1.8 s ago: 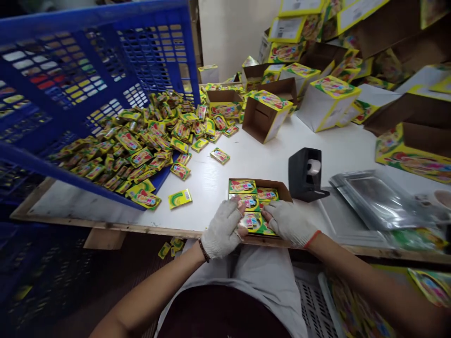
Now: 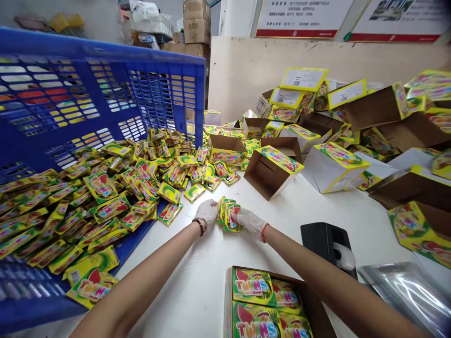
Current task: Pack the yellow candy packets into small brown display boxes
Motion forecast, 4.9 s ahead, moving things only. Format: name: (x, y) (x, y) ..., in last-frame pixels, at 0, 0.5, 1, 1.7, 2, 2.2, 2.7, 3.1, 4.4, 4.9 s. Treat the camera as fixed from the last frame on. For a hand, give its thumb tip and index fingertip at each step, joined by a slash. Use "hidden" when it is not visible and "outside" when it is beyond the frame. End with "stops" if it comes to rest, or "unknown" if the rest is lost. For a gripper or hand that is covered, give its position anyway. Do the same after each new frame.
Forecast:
display box of candy packets: (276, 308) (276, 308) (276, 308) (264, 324) (255, 317) (255, 317) (258, 315) (255, 321) (267, 320) (262, 322)
small stack of yellow candy packets: (228, 215) (227, 214) (222, 215) (291, 304) (274, 296) (268, 297) hidden hidden hidden hidden
bunch of yellow candy packets: hidden hidden hidden hidden hidden hidden hidden (314, 330) (324, 330) (313, 323)
left hand: (222, 204)/(222, 204) (224, 207)/(225, 204) (222, 208)/(216, 199) outside/(265, 320) outside/(260, 317) outside/(278, 312) outside/(301, 316) (324, 334)/(314, 311) outside/(334, 327) outside/(315, 300)
right hand: (225, 209)/(224, 214) (230, 226)/(224, 204) (223, 223)/(217, 207) outside/(290, 312) (289, 331)/(276, 307) (282, 329)/(272, 302) (369, 310)/(351, 307) outside outside outside

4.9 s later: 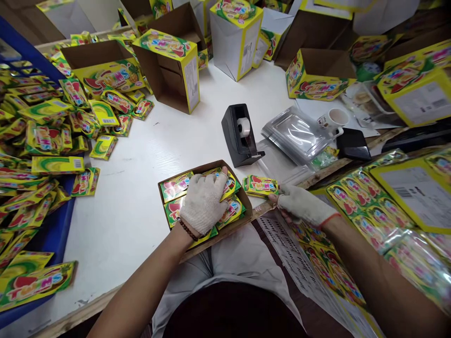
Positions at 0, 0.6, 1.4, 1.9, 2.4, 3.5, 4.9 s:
bunch of yellow candy packets: (225, 183) (227, 183) (227, 179) (228, 180) (227, 181) hidden (206, 173)
right hand: (267, 196)/(275, 198) (241, 215)/(238, 219) (237, 204)/(243, 200) (242, 207)/(241, 202) (264, 183)/(254, 180) (234, 219)/(221, 217) (245, 214)/(231, 212)

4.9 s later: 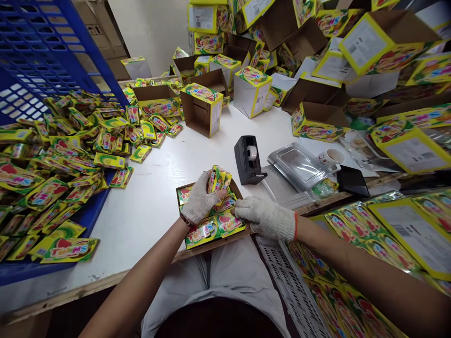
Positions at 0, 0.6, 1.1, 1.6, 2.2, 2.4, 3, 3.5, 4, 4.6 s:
bunch of yellow candy packets: (219, 181) (230, 197) (229, 198) hidden hidden hidden hidden hidden hidden hidden
yellow candy packet: (121, 177) (121, 177) (121, 177) (121, 177) (138, 180) (162, 173) (216, 185) (218, 186) hidden hidden
left hand: (226, 190)/(220, 174) (233, 200)/(223, 201) (223, 202)/(222, 201) (179, 181)/(181, 174) (140, 187)/(132, 180) (158, 184)/(149, 167) (204, 192)/(206, 178) (206, 194)/(210, 189) (233, 195)/(230, 190) (236, 196)/(231, 194)
right hand: (247, 222)/(234, 219) (254, 193)/(244, 186) (240, 231)/(229, 225) (216, 198)/(222, 201) (212, 200)/(218, 200) (213, 198)/(217, 200) (226, 178)/(226, 173) (230, 179)/(227, 182) (236, 172)/(228, 171) (236, 181)/(229, 182)

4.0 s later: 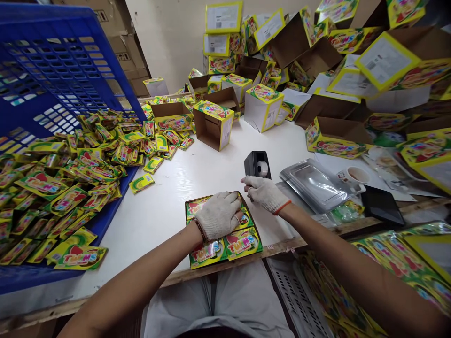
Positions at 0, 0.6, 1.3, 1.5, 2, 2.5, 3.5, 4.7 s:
yellow candy packet: (142, 183) (142, 183) (142, 183) (147, 180) (224, 192) (231, 200) hidden hidden
yellow candy packet: (153, 164) (153, 164) (153, 164) (153, 164) (153, 164) (153, 164) (153, 164) (225, 191)
left hand: (242, 213)/(239, 207) (245, 215)/(241, 211) (208, 182)/(209, 188) (157, 179)/(152, 175) (216, 202)/(218, 176) (227, 201)/(229, 196) (248, 216)/(240, 212) (211, 184)/(214, 180)
right hand: (246, 188)/(238, 186) (246, 197)/(239, 198) (234, 215)/(232, 219) (229, 225)/(228, 225) (240, 202)/(240, 178) (240, 198)/(243, 201) (248, 207)/(242, 210) (228, 188)/(224, 184)

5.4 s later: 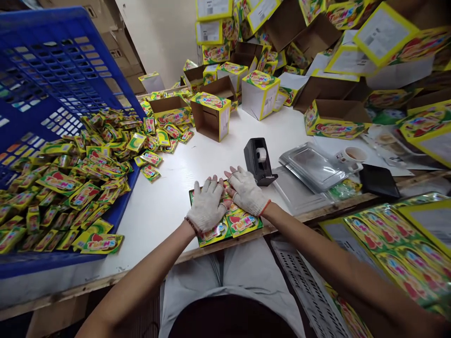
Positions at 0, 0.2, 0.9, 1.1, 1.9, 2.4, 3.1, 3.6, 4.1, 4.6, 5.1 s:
clear plastic lid: hidden (315, 165) (324, 158) (328, 161) (331, 161) (259, 170) (226, 212) stops
left hand: (228, 202)/(224, 185) (232, 223)/(225, 202) (233, 236)/(235, 220) (232, 235)/(236, 219) (231, 237)/(236, 220) (226, 176)/(221, 153) (193, 191)/(199, 194) (252, 209)/(248, 188) (257, 216)/(250, 191) stops
right hand: (228, 190)/(224, 177) (236, 197)/(230, 182) (302, 161)/(303, 158) (317, 156)/(318, 150) (317, 156)/(319, 149) (290, 168)/(300, 170) (237, 180)/(232, 180) (255, 219)/(249, 201) (277, 177)/(275, 180) (273, 182)/(272, 188) (263, 203)/(271, 204)

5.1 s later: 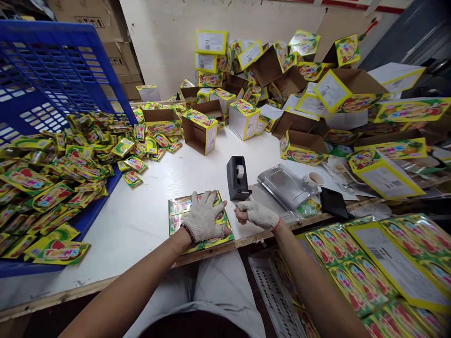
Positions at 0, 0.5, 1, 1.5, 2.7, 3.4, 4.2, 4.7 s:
display box of candy packets: (200, 223) (200, 222) (200, 223) (194, 203) (191, 203) (183, 192) (183, 198) (184, 197)
clear plastic lid: (200, 221) (200, 221) (201, 221) (195, 199) (195, 198) (185, 189) stops
left hand: (231, 230)/(226, 203) (222, 215)/(226, 202) (186, 254)/(200, 241) (191, 227)/(200, 216) (202, 226)/(201, 221) (167, 216)/(172, 204) (184, 229)/(192, 218) (184, 225)/(189, 220)
right hand: (235, 216)/(243, 218) (221, 218)/(228, 220) (254, 186)/(250, 191) (246, 199)/(245, 202) unknown

